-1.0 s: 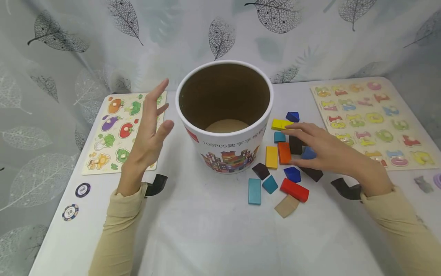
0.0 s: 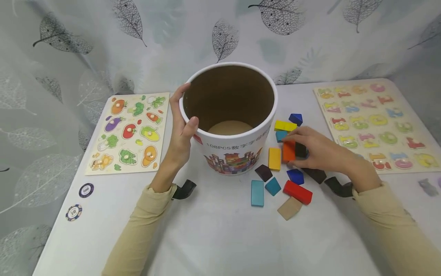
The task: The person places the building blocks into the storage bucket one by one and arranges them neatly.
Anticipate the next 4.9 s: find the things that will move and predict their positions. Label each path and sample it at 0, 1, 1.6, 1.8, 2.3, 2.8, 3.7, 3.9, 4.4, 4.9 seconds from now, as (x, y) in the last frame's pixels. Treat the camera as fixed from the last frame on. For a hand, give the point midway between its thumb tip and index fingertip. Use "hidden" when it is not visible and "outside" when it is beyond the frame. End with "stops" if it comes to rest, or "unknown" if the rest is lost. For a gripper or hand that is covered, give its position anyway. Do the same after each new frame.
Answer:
orange rectangular block: (289, 151) (254, 100) hidden hidden hidden hidden hidden hidden hidden hidden
dark brown rectangular block: (300, 150) (300, 150) (300, 150) (300, 150) (299, 145) (298, 132) hidden hidden hidden hidden
right hand: (289, 154) (264, 87) (298, 96) (301, 122) (299, 147) (301, 134) (270, 92) (283, 92) (310, 127) (303, 140)

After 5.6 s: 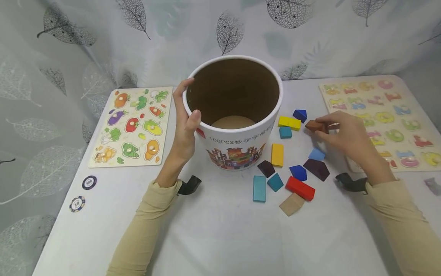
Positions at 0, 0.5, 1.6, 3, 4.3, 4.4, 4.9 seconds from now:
reddish-brown wooden block: (316, 126) (293, 74) (234, 121) stops
lemon yellow block: (289, 123) (289, 123) (289, 123) (307, 109) hidden hidden hidden
right hand: (319, 127) (302, 76) (295, 89) (310, 110) (280, 85) (289, 88) (284, 149)

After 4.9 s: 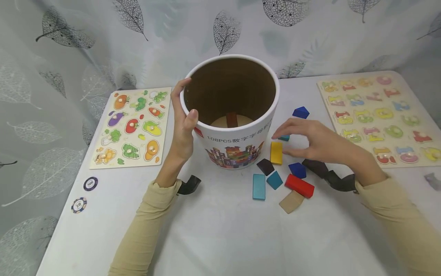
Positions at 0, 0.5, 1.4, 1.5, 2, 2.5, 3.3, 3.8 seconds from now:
golden yellow block: (276, 153) (280, 157) (305, 98) (300, 82) (253, 80) (240, 110) hidden hidden
dark blue angular block: (300, 113) (300, 113) (300, 113) (300, 113) (300, 113) (300, 113) (300, 113) (306, 99)
right hand: (282, 147) (282, 160) (305, 102) (302, 85) (259, 84) (273, 67) (301, 111) (308, 98)

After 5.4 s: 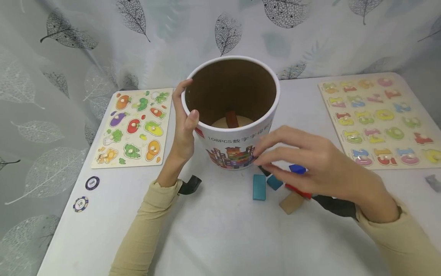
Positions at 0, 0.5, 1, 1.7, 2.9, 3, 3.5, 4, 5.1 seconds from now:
turquoise rectangular block: (259, 187) (258, 190) (256, 194) (253, 124) hidden hidden hidden hidden hidden
teal wedge block: (274, 182) (274, 182) (274, 182) (274, 182) (274, 182) (274, 182) (274, 182) (274, 183) (251, 90)
right hand: (262, 171) (261, 192) (257, 196) (260, 131) (263, 125) (266, 144) (277, 183) (272, 190) (255, 96)

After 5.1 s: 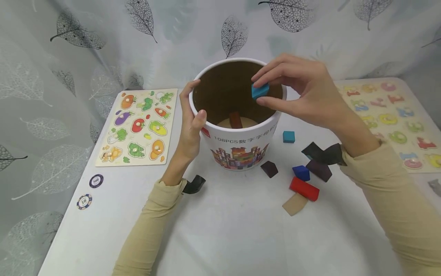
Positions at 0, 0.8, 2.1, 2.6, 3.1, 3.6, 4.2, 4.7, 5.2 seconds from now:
tan wooden block: (295, 204) (295, 204) (282, 188) (269, 90) hidden hidden hidden hidden hidden
teal cube: (289, 136) (289, 136) (289, 136) (289, 136) (289, 136) (289, 136) (289, 137) (298, 106) (269, 80)
right hand: (262, 97) (272, 133) (285, 192) (275, 94) (272, 89) (310, 82) (289, 139) (297, 107) (273, 83)

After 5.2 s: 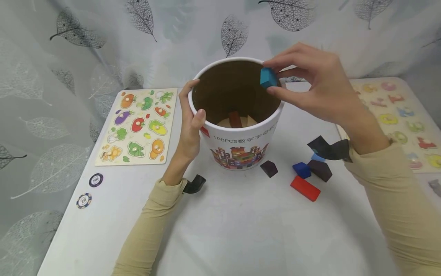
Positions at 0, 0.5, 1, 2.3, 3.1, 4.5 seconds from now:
light blue cube: (318, 158) (318, 158) (318, 158) (277, 95) hidden hidden
large dark purple angular block: (320, 170) (320, 170) (320, 170) (320, 170) (320, 170) (322, 158)
right hand: (273, 82) (283, 89) (319, 144) (285, 96) (276, 95) (324, 161)

